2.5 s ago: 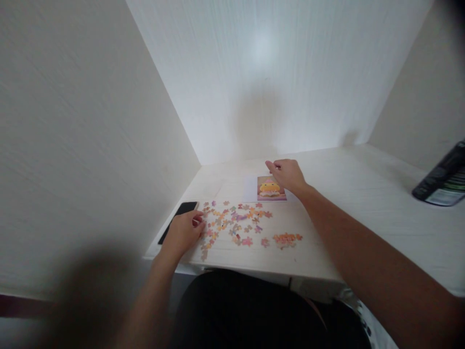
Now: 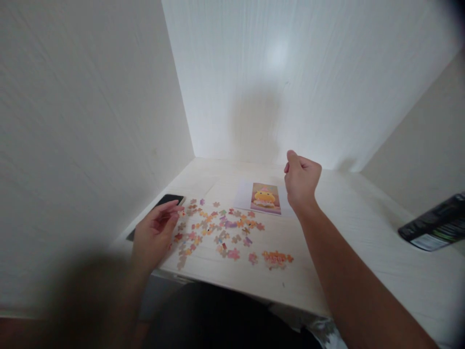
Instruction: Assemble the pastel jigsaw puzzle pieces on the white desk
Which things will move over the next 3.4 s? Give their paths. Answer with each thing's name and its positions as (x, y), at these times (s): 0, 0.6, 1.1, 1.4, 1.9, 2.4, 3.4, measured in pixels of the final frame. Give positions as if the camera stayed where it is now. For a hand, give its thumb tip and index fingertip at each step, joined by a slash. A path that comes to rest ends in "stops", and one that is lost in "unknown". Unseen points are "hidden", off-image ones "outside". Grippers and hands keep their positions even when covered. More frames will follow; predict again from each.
pink and cream jigsaw piece: (180, 211) (188, 214) (201, 215) (206, 210) (242, 187) (290, 261) (286, 259)
left hand: (182, 215)/(178, 203) (186, 218)/(179, 206) (197, 218)/(196, 209) (202, 217)/(201, 208) (232, 236)/(236, 225) (281, 262)/(273, 262) (280, 266)/(274, 264)
right hand: (291, 151)/(286, 172) (258, 166)/(262, 187) (208, 220)/(208, 218) (207, 217)/(205, 219) (244, 194)/(245, 199) (295, 269)/(308, 278) (285, 268)/(305, 271)

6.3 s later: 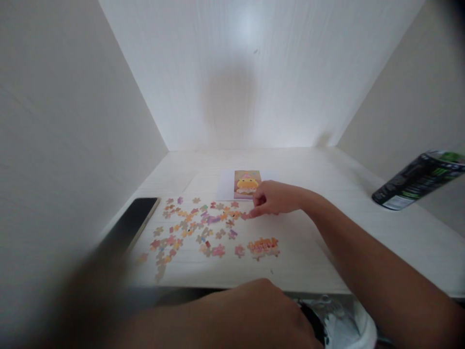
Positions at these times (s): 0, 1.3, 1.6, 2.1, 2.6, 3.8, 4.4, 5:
pink jigsaw piece: (240, 251) (245, 247) (250, 246) (253, 247) (253, 247) hidden (238, 258) (238, 258)
right hand: (250, 216)/(264, 213) (259, 250)/(266, 237) (258, 250)/(266, 237) (261, 250)/(265, 237) (261, 249)/(264, 237) (263, 238)/(267, 232) (235, 217)/(229, 216) (237, 223)/(233, 227)

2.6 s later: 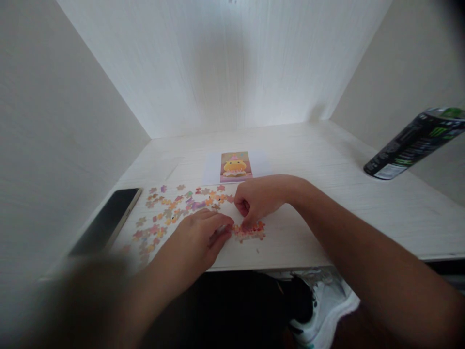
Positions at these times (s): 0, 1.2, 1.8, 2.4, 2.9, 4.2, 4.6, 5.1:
pink jigsaw piece: (232, 230) hidden (204, 243) stops
brown and orange jigsaw piece: hidden hidden hidden hidden (211, 202) (218, 183) (209, 212) (195, 241)
left hand: (228, 232)/(235, 230) (221, 257)/(232, 244) (210, 264)/(223, 246) (205, 249)/(212, 242) (205, 248)/(213, 242) (200, 227)/(203, 219) (209, 220)/(209, 206) (191, 245)/(195, 237)
right hand: (244, 231)/(250, 219) (248, 219)/(252, 213) (218, 201)/(213, 201) (220, 208)/(217, 212) (221, 205)/(212, 206) (223, 189)/(217, 181) (215, 215)/(211, 206) (218, 191)/(217, 185)

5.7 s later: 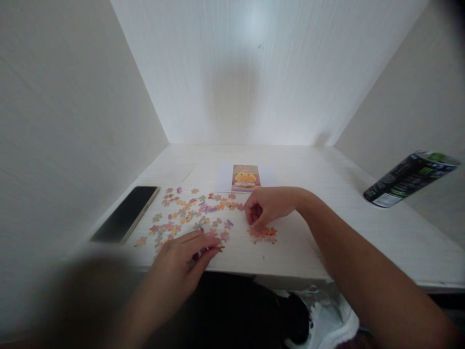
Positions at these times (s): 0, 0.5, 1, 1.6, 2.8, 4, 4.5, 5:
brown and orange jigsaw piece: (219, 248) (232, 244) (231, 247) (236, 249) (240, 239) hidden hidden (249, 244)
left hand: (216, 251)/(224, 247) (228, 242)/(238, 242) (229, 245)/(238, 245) (234, 250)/(237, 248) (237, 241)/(233, 239) (249, 248)/(248, 244) (251, 250)/(248, 249) (269, 282)/(249, 250)
right hand: (255, 236)/(254, 227) (249, 237)/(251, 227) (245, 234)/(249, 225) (246, 234)/(250, 226) (247, 238)/(250, 227) (249, 236)/(253, 224) stops

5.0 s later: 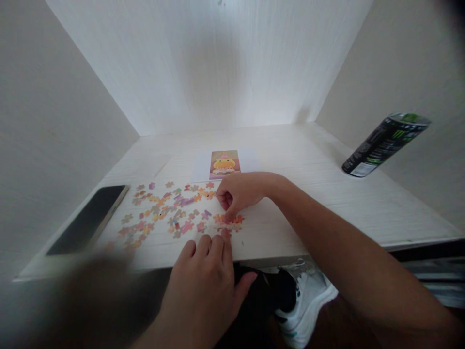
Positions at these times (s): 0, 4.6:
left hand: (248, 269)/(228, 239) (150, 293)/(161, 277)
right hand: (225, 223)/(231, 212) (209, 187)/(210, 190)

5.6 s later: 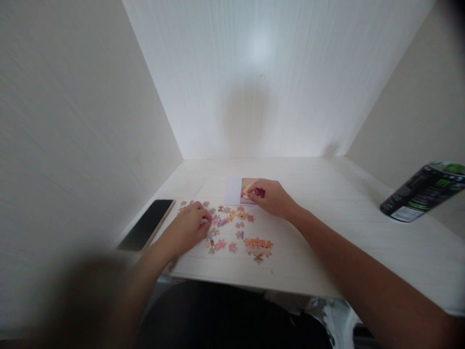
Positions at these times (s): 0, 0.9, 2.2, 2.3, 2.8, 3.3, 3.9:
left hand: (208, 222)/(212, 224) (221, 212)/(221, 208) (217, 243)/(220, 240) (216, 244)/(221, 242) (216, 244)/(221, 243) (217, 245)/(219, 246) (215, 245)/(219, 246)
right hand: (251, 195)/(248, 196) (242, 202)/(242, 205) (230, 227)/(227, 228) (229, 230)/(225, 233) (229, 233)/(228, 238) (228, 231)/(232, 234) (228, 232)/(223, 236)

